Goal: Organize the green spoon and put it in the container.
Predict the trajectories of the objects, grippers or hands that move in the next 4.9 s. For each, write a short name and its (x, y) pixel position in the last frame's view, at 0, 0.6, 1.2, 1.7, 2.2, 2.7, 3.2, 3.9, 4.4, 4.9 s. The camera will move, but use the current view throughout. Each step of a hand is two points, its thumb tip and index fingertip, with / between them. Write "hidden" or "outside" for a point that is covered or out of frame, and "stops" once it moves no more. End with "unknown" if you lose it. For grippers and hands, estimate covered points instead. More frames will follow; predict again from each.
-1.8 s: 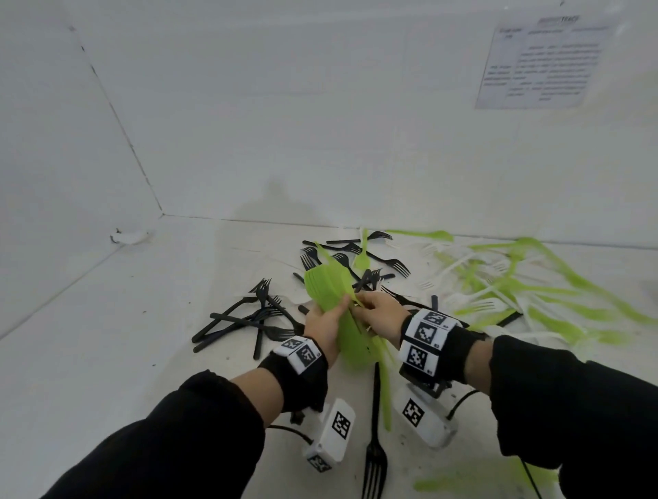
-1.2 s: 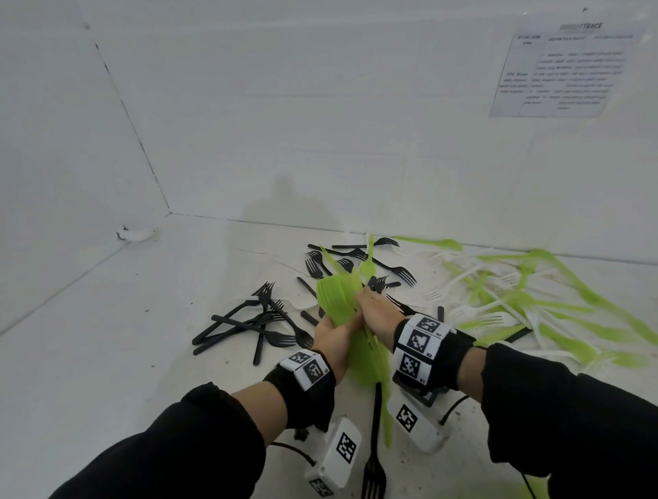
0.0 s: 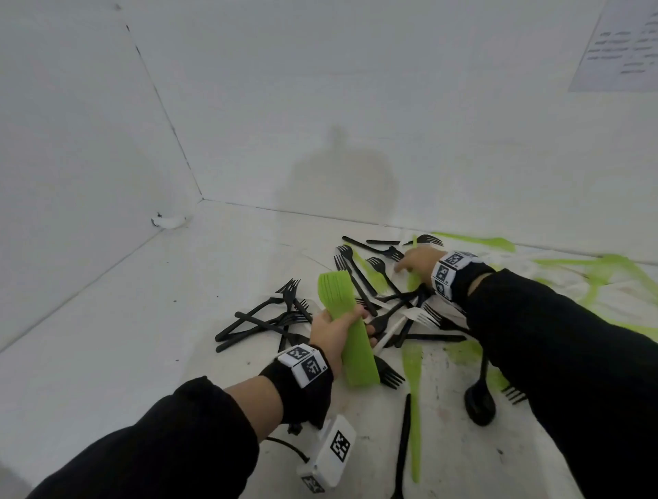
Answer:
bunch of green spoons: (349, 329) (379, 340) (434, 396) (540, 411) outside outside outside outside outside outside
green plastic spoon: (413, 278) (440, 314) (486, 377) hidden hidden hidden hidden hidden hidden hidden
left hand: (365, 311)/(362, 315) (394, 321)/(390, 324) (452, 383)/(447, 370) (531, 387)/(541, 378) outside outside outside outside outside outside
right hand: (410, 274)/(399, 268) (419, 296)/(405, 281) (462, 393)/(432, 359) (530, 425)/(525, 374) outside outside outside outside outside outside

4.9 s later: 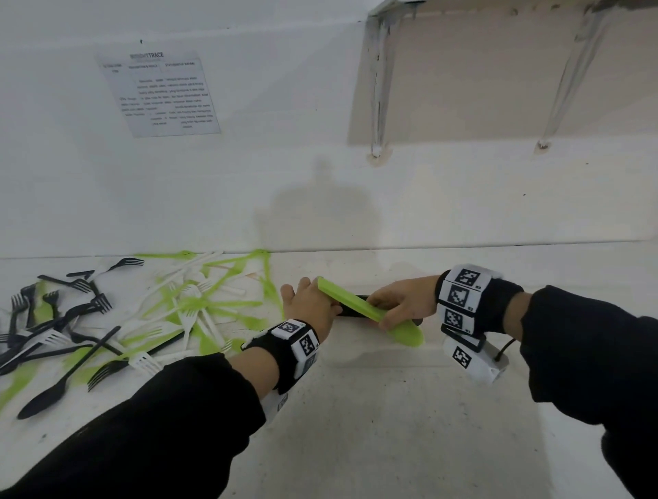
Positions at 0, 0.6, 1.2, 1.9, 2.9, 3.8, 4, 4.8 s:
bunch of green spoons: (370, 312) (367, 326) (367, 332) (374, 332) (365, 322) stops
stack of black spoons: (352, 309) (355, 302) (359, 305) (370, 307) (365, 298) stops
clear container with spoons: (396, 331) (396, 331) (396, 331) (396, 331) (401, 334) (400, 324) (393, 318) (387, 318)
left hand: (338, 298)/(331, 297) (318, 296)/(327, 299) (335, 300)/(319, 286) (336, 302)/(318, 287) (327, 303)/(314, 285) (316, 305)/(325, 320) (310, 298)/(320, 310) (459, 339)/(453, 300)
right hand: (378, 325)/(368, 317) (384, 340)/(373, 314) (383, 336)/(364, 313) (388, 338)/(387, 294) (437, 293)/(438, 271) (487, 313)/(486, 286) (478, 305)/(478, 279) (548, 287)/(532, 275)

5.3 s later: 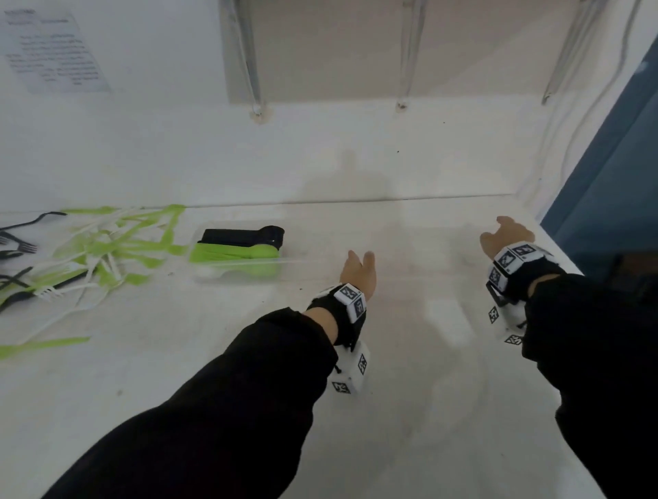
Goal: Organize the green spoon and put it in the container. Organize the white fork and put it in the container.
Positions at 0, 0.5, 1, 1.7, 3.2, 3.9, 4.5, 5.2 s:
empty clear container: (432, 262) (440, 271) (368, 334) (111, 390) hidden hidden hidden hidden
bunch of white forks: hidden hidden hidden hidden (55, 294) outside (23, 275) (25, 282)
left hand: (371, 254)/(351, 254) (361, 267)/(355, 265) (297, 320)/(290, 320) (109, 337)/(94, 362) (32, 288)/(57, 274) outside/(12, 246) (17, 264)/(30, 267) (19, 266)/(34, 266)
right hand: (490, 239)/(500, 222) (502, 269)/(499, 260) (461, 289)/(461, 291) (306, 308)/(325, 293) (66, 304)/(100, 290) (90, 250)/(120, 243) (95, 231)/(101, 239) (16, 259)/(34, 260)

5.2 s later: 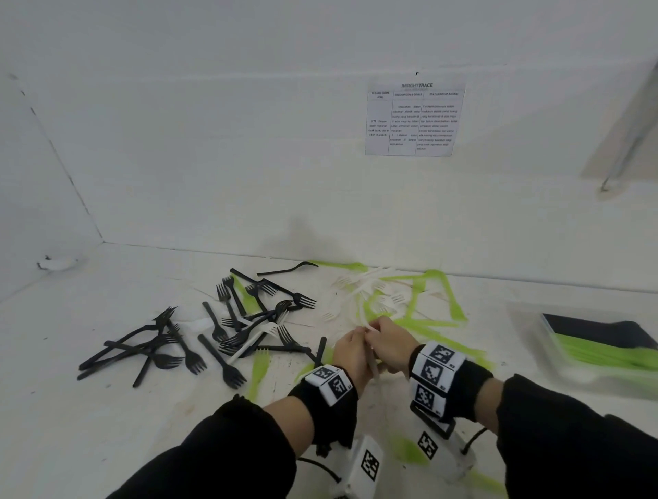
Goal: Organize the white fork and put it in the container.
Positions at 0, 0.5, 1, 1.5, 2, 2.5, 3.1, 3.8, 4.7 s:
bunch of white forks: (369, 352) (368, 360) (333, 358) (319, 348) (328, 363) (316, 371) (301, 373) (325, 375) (286, 362)
white plastic fork: hidden hidden hidden hidden hidden (387, 307) (355, 324) (330, 352) hidden
left hand: (365, 333)/(382, 335) (361, 337)/(378, 341) (328, 333)/(341, 334) (320, 343)/(335, 343) (326, 341)/(339, 344) (313, 351)/(327, 349) (294, 355)/(312, 357) (317, 355)/(335, 362) (281, 352)/(298, 348)
right hand: (365, 325)/(366, 325) (361, 313)/(366, 323) (415, 325)/(426, 337) (390, 331)/(406, 338) (411, 388)/(430, 386) (369, 319)/(380, 302) (340, 306)/(342, 309) (321, 352)/(323, 360) (292, 346)/(294, 333)

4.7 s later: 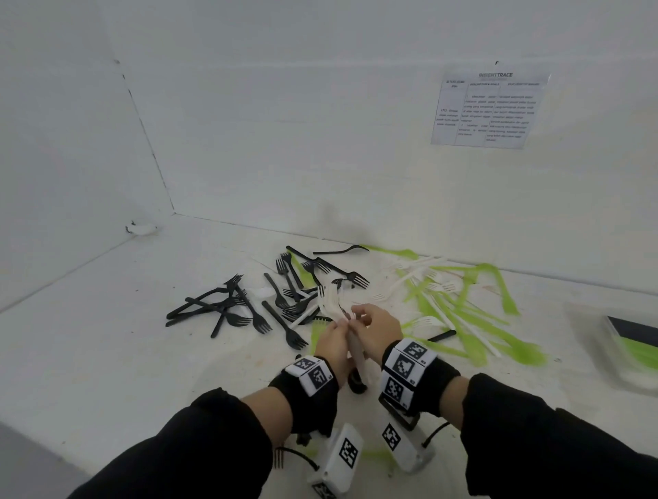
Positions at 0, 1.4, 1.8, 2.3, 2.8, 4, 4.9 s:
bunch of white forks: (347, 331) (275, 326) (279, 323) (279, 326) (276, 332) (312, 320) (292, 319)
white plastic fork: hidden (323, 266) (321, 280) hidden hidden hidden hidden
left hand: (343, 321)/(358, 320) (273, 309)/(283, 309) (278, 304)/(286, 305) (276, 309)/(288, 318) (284, 318)/(284, 319) (312, 309)/(322, 314) (302, 310)/(300, 311)
right hand: (353, 317)/(354, 306) (345, 258)/(344, 254) (320, 253)/(315, 246) (299, 285)/(306, 291) (320, 294)/(328, 295) (309, 314)/(314, 310) (319, 257)/(320, 255)

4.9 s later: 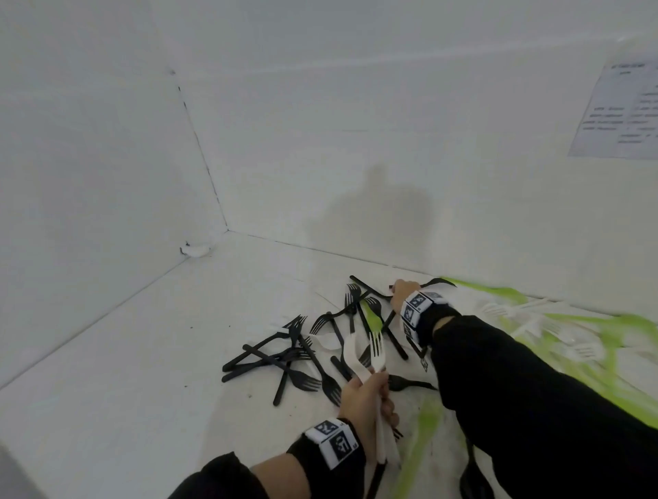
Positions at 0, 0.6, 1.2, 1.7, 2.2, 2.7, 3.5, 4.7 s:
bunch of white forks: (375, 393) (382, 382) (388, 402) (446, 422) (502, 432) (527, 437) (509, 438) (504, 424)
white plastic fork: hidden (389, 293) (413, 302) (439, 378) (510, 410) (524, 409) hidden hidden
left hand: (387, 380)/(385, 382) (394, 365)/(389, 378) (383, 357)/(393, 378) (435, 390)/(465, 400) (486, 398)/(534, 414) (508, 398)/(555, 427) (509, 408)/(528, 418) (516, 399)/(517, 410)
right hand: (397, 299)/(397, 293) (385, 298)/(395, 299) (406, 315)/(414, 316) (436, 393)/(443, 385) (500, 415)/(501, 402) (543, 418)/(543, 412) (523, 425)/(517, 425) (563, 397)/(591, 394)

